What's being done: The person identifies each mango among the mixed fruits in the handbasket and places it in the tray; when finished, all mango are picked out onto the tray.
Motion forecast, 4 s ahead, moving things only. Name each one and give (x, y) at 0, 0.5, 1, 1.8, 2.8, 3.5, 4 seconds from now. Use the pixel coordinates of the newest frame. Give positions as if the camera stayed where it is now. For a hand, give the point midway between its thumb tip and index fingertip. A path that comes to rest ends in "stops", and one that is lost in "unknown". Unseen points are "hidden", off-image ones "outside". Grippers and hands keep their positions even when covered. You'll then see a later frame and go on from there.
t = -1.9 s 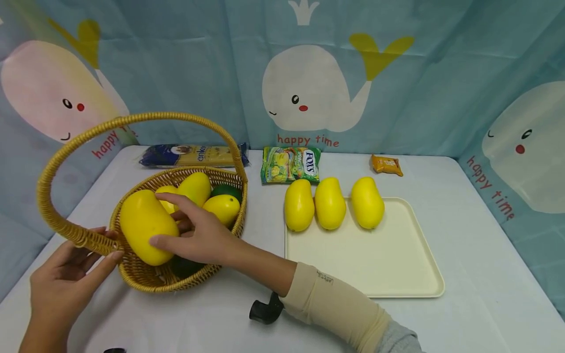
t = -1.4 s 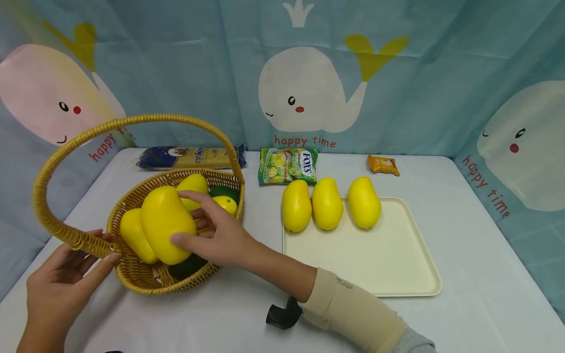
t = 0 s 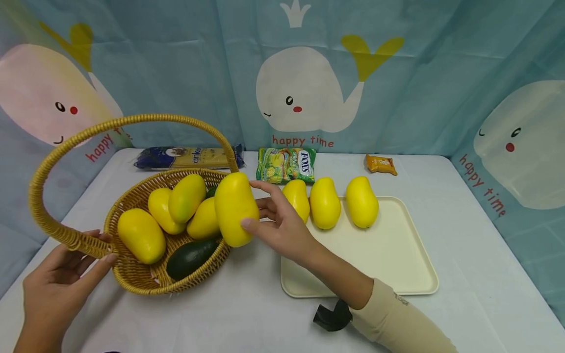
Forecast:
yellow mango: (236, 209) (263, 208) (291, 204) (351, 194) (400, 193) (390, 201) (392, 201)
right hand: (241, 202) (267, 202) (297, 201) (360, 191) (408, 186) (400, 198) (403, 193)

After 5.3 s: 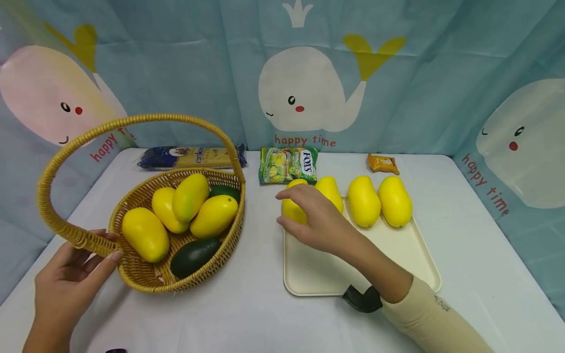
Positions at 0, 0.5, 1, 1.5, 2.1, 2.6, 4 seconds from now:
yellow mango: (214, 216) (214, 216) (206, 221) (202, 225) (202, 223) (203, 219) (248, 213)
right hand: (271, 211) (211, 213) (198, 220) (193, 228) (191, 224) (194, 221) (244, 217)

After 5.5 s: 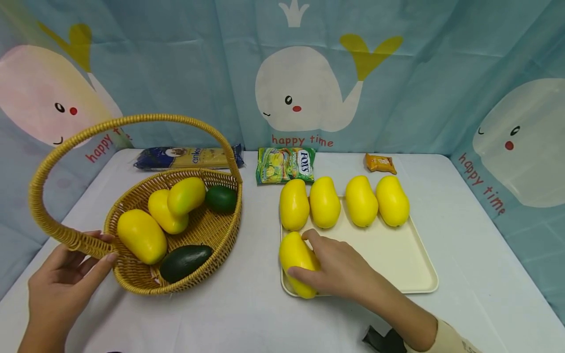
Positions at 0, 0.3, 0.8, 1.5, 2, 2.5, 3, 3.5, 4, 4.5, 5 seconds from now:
yellow mango with green tinge: (186, 195) (186, 195) (186, 195) (186, 195) (186, 195) (186, 195) (185, 196) (185, 199) (186, 202) (180, 191) (186, 183)
right hand: (290, 258) (292, 253) (294, 264) (296, 258) (292, 236) (231, 211) (189, 190) (179, 192) (180, 198) (177, 190) (180, 183)

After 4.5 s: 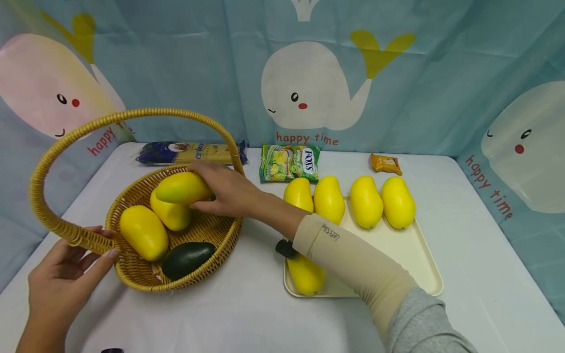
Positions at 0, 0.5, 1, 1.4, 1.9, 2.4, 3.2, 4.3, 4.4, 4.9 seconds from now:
yellow mango with green tinge: (184, 188) (189, 180) (201, 182) (216, 182) (237, 182) (260, 181) (327, 220) (340, 260) stops
right hand: (180, 187) (183, 180) (193, 181) (208, 181) (231, 177) (257, 174) (322, 209) (337, 245) (337, 244) (343, 242)

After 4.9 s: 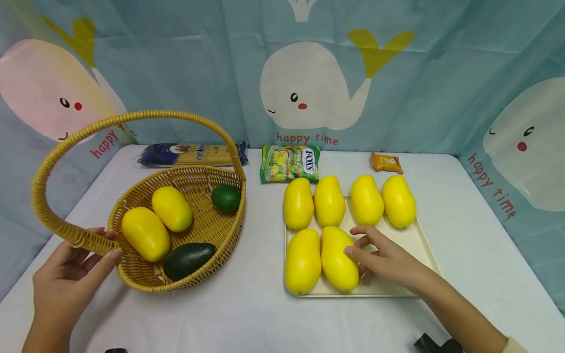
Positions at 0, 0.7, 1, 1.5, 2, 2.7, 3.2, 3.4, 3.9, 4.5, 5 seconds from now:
yellow mango: (172, 209) (172, 209) (172, 209) (172, 209) (172, 208) (168, 206) (145, 207) (141, 209) (152, 222) (144, 221) (139, 217)
right hand: (343, 242) (337, 224) (312, 206) (234, 200) (166, 213) (152, 215) (151, 188) (153, 188) (153, 198) (142, 216) (138, 212)

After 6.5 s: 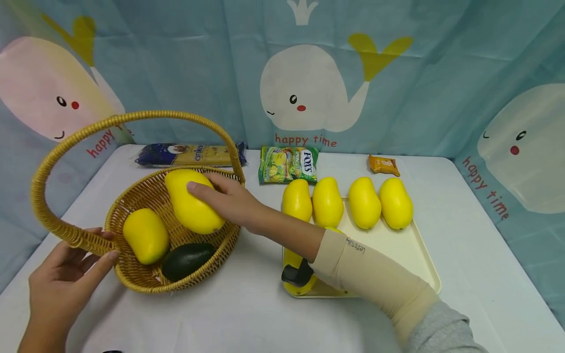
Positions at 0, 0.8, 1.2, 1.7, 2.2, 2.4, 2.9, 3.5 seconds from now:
yellow mango: (194, 201) (229, 217) (253, 231) (302, 242) (349, 246) (369, 251) (388, 260) (384, 262)
right hand: (183, 185) (220, 195) (245, 208) (296, 219) (343, 224) (366, 228) (383, 241) (381, 245)

